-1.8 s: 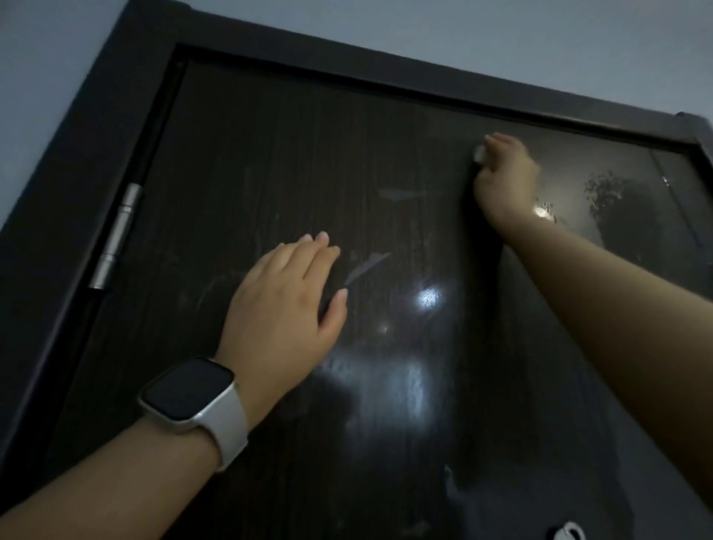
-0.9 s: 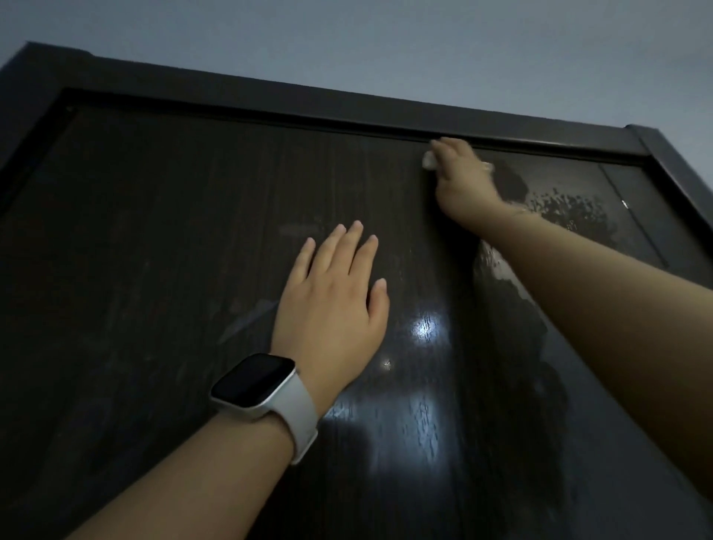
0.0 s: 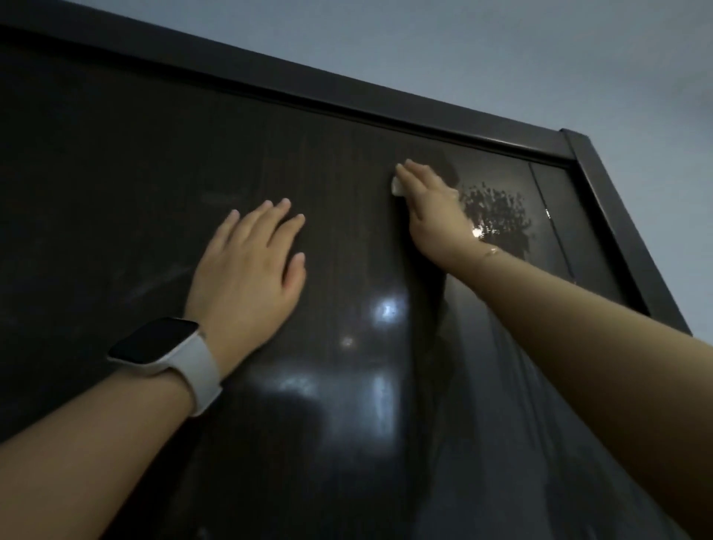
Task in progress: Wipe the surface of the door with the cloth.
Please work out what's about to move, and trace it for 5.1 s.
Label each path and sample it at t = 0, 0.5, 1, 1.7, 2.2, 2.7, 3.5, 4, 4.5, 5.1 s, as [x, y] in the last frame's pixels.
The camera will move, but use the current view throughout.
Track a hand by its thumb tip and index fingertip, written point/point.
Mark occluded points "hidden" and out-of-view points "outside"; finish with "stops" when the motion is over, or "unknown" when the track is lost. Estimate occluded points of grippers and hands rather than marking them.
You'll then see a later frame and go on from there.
white polka-dot cloth: [398, 186] [502, 193] [402, 158] [452, 161] [557, 215] [560, 207] [608, 289] [545, 209] [616, 384] [519, 208]
left hand: [294, 251]/[291, 217] [436, 249]/[424, 217] [438, 258]/[419, 220] [438, 257]/[422, 217] [450, 268]/[436, 237] [449, 267]/[439, 235] [450, 266]/[436, 237] [444, 266]/[434, 235] stops
right hand: [413, 202]/[400, 163] [521, 208]/[507, 174] [419, 168]/[402, 133] [469, 173]/[451, 141] [560, 227]/[561, 213] [570, 220]/[564, 208] [619, 307]/[608, 286] [562, 221]/[544, 216] [653, 415]/[613, 379] [528, 217]/[521, 207]

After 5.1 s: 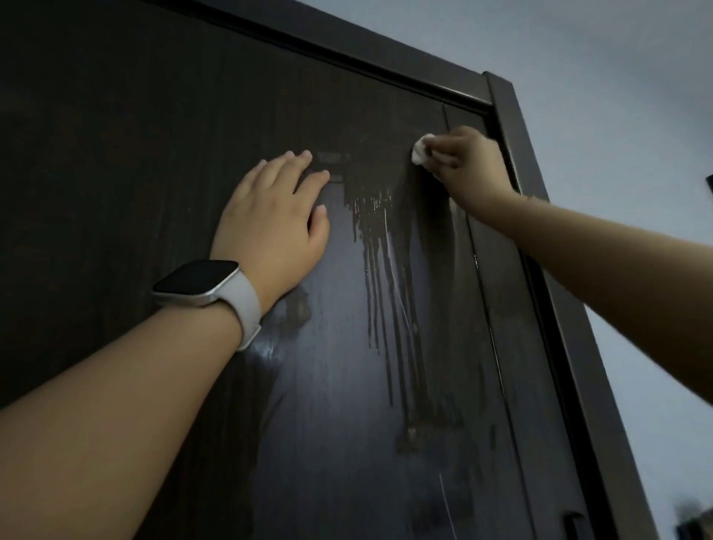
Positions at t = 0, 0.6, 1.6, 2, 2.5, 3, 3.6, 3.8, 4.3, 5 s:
white polka-dot cloth: [421, 150] [379, 165] [380, 247] [406, 399] [415, 358] [433, 281] [463, 315] [490, 429] outside outside
left hand: [316, 201]/[317, 168] [316, 203]/[315, 168] [317, 205]/[315, 169] [314, 205]/[313, 171] [363, 314]/[359, 263] [357, 331]/[349, 278] [359, 334]/[347, 281] [359, 335]/[347, 281] [486, 504]/[459, 487] outside
right hand: [429, 160]/[425, 149] [404, 176]/[383, 169] [414, 261]/[384, 236] [450, 434]/[406, 384] [454, 390]/[415, 351] [468, 301]/[436, 277] [492, 337]/[463, 310] [530, 472]/[496, 422] outside outside

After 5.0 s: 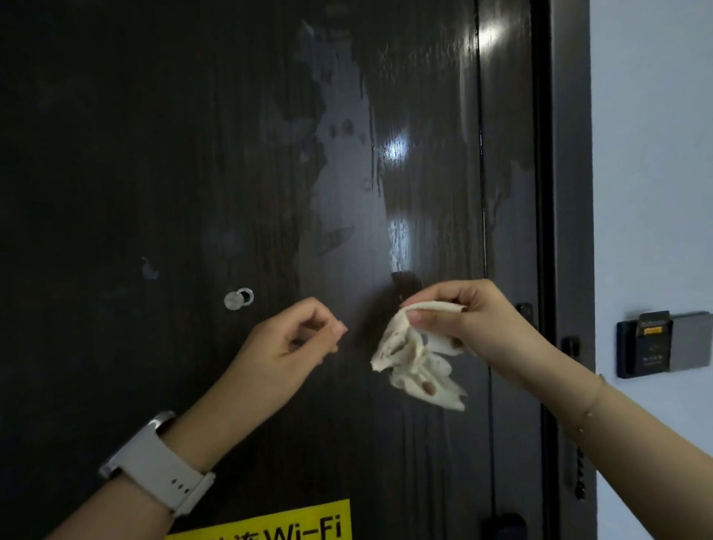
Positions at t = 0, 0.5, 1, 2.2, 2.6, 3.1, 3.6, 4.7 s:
white polka-dot cloth: [417, 356] [373, 404] [361, 373] [377, 160] [341, 55] [324, 20] [351, 144] [412, 211]
left hand: [346, 325]/[342, 338] [365, 415]/[356, 415] [346, 368]/[361, 338] [374, 157]/[370, 152] [343, 41]/[336, 31] [327, 17]/[316, 5] [351, 149]/[341, 147] [409, 216]/[402, 214]
right hand: [408, 316]/[403, 312] [382, 346]/[382, 337] [387, 394]/[374, 378] [516, 261]/[520, 231] [495, 264]/[491, 229] [503, 277]/[493, 240] [519, 267]/[502, 239] [538, 269]/[537, 233]

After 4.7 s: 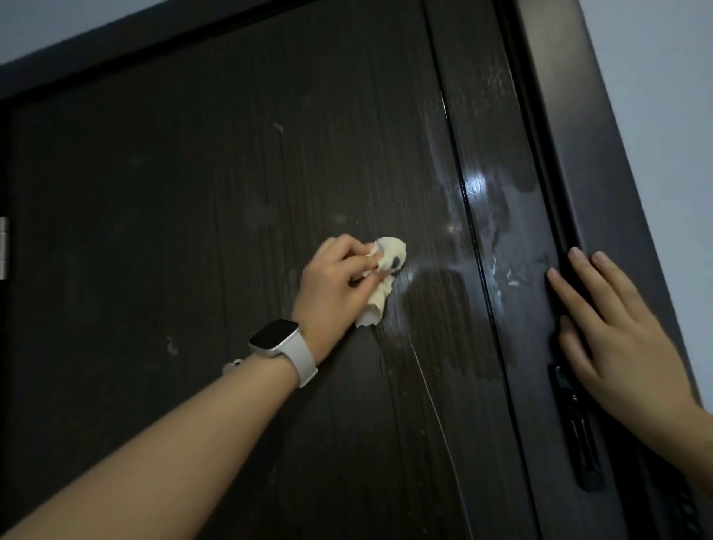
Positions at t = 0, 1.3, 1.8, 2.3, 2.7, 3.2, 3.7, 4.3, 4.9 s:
white polka-dot cloth: [385, 267] [450, 485] [441, 421] [446, 402] outside outside [451, 386] [464, 406] outside
left hand: [381, 273]/[376, 271] [442, 495]/[443, 474] [439, 432]/[429, 421] [444, 408]/[432, 398] outside outside [446, 394]/[440, 384] [448, 411]/[450, 408] outside
right hand: [568, 316]/[561, 268] [541, 374]/[550, 324] [539, 375]/[548, 326] [546, 374]/[550, 326] [549, 381]/[552, 335] [554, 389]/[553, 343] [554, 393]/[553, 345] [556, 394]/[550, 346] [622, 422]/[610, 369]

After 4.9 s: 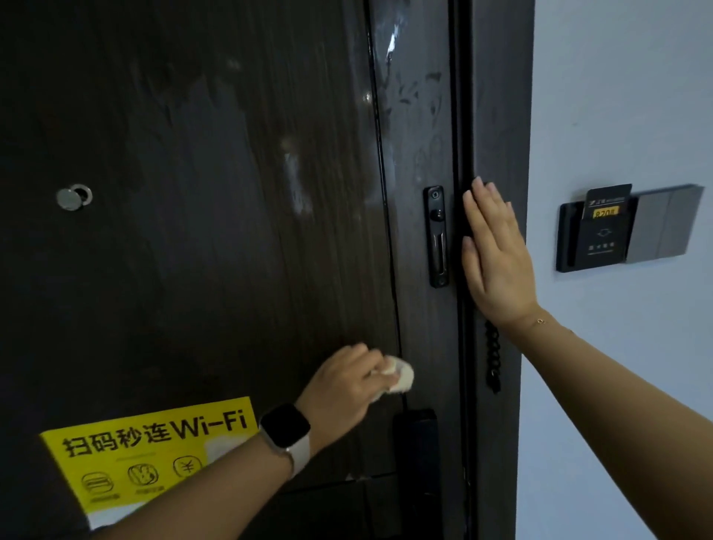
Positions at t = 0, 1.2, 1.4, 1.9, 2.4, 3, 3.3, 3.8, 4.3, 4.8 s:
white polka-dot cloth: [396, 375] [438, 391] [439, 308] [463, 402] [449, 76] [409, 214] [375, 388] [349, 426] [299, 406] [279, 383]
left hand: [377, 381]/[392, 377] [422, 396]/[435, 387] [420, 310]/[433, 296] [449, 400]/[454, 408] [442, 79]/[441, 61] [417, 204]/[409, 185] [378, 376]/[359, 350] [262, 449]/[261, 428] [242, 431]/[190, 378] [244, 431]/[193, 379]
right hand: [470, 233]/[470, 190] [481, 242]/[482, 198] [481, 243]/[483, 201] [481, 245]/[483, 203] [493, 248]/[485, 211] [491, 255]/[484, 218] [411, 357]/[414, 336] [365, 400]/[385, 388] [296, 415]/[303, 401] [279, 390]/[285, 376]

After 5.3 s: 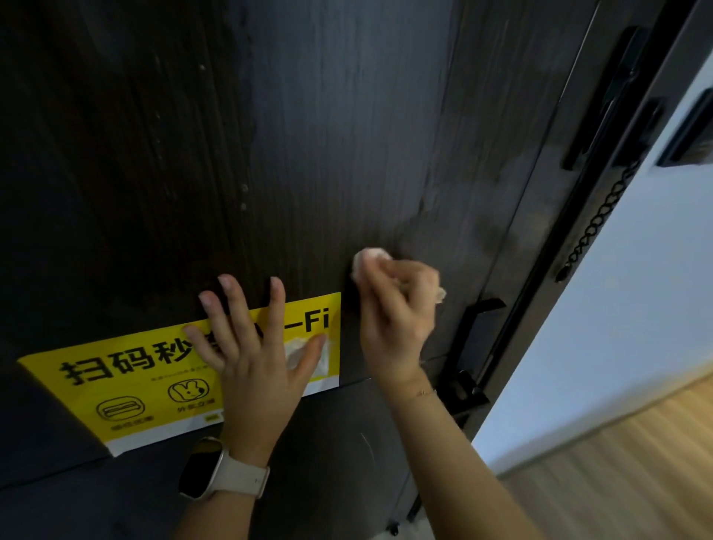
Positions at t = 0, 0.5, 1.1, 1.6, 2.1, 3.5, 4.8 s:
white polka-dot cloth: [371, 263] [337, 276] [358, 332] [442, 366] [361, 380] [358, 342] [349, 506]
left hand: [321, 332]/[266, 274] [323, 333]/[269, 274] [326, 342]/[275, 277] [325, 335]/[271, 280] [324, 335]/[272, 280] [326, 334]/[272, 280] outside/[219, 498]
right hand: [370, 268]/[374, 249] [336, 282]/[333, 261] [352, 338]/[352, 320] [453, 356]/[460, 348] [360, 387]/[360, 377] [363, 354]/[363, 335] [354, 462]/[342, 466]

